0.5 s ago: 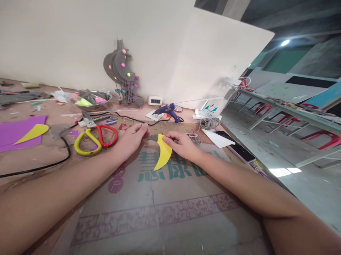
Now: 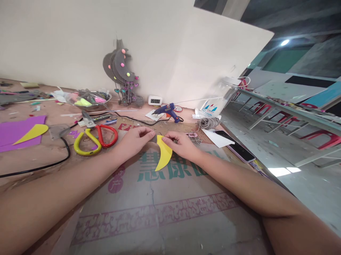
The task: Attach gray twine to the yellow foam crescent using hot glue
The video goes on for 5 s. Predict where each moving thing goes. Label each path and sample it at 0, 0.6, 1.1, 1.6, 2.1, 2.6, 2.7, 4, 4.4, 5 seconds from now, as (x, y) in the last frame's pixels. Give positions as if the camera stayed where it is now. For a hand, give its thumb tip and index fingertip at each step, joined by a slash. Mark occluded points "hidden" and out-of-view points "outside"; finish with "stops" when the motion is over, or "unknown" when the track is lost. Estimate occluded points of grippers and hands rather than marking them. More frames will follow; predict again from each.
small metal clip: hidden hidden hidden (182, 135) (179, 133) (176, 129) (180, 116) (163, 136) stops
right hand: (163, 139)/(166, 145) (163, 138)/(167, 145) (164, 137)/(170, 144) (177, 123)/(175, 125) (182, 134)/(181, 135) (179, 129)/(178, 131) (183, 117)/(178, 117) (166, 139)/(162, 132) stops

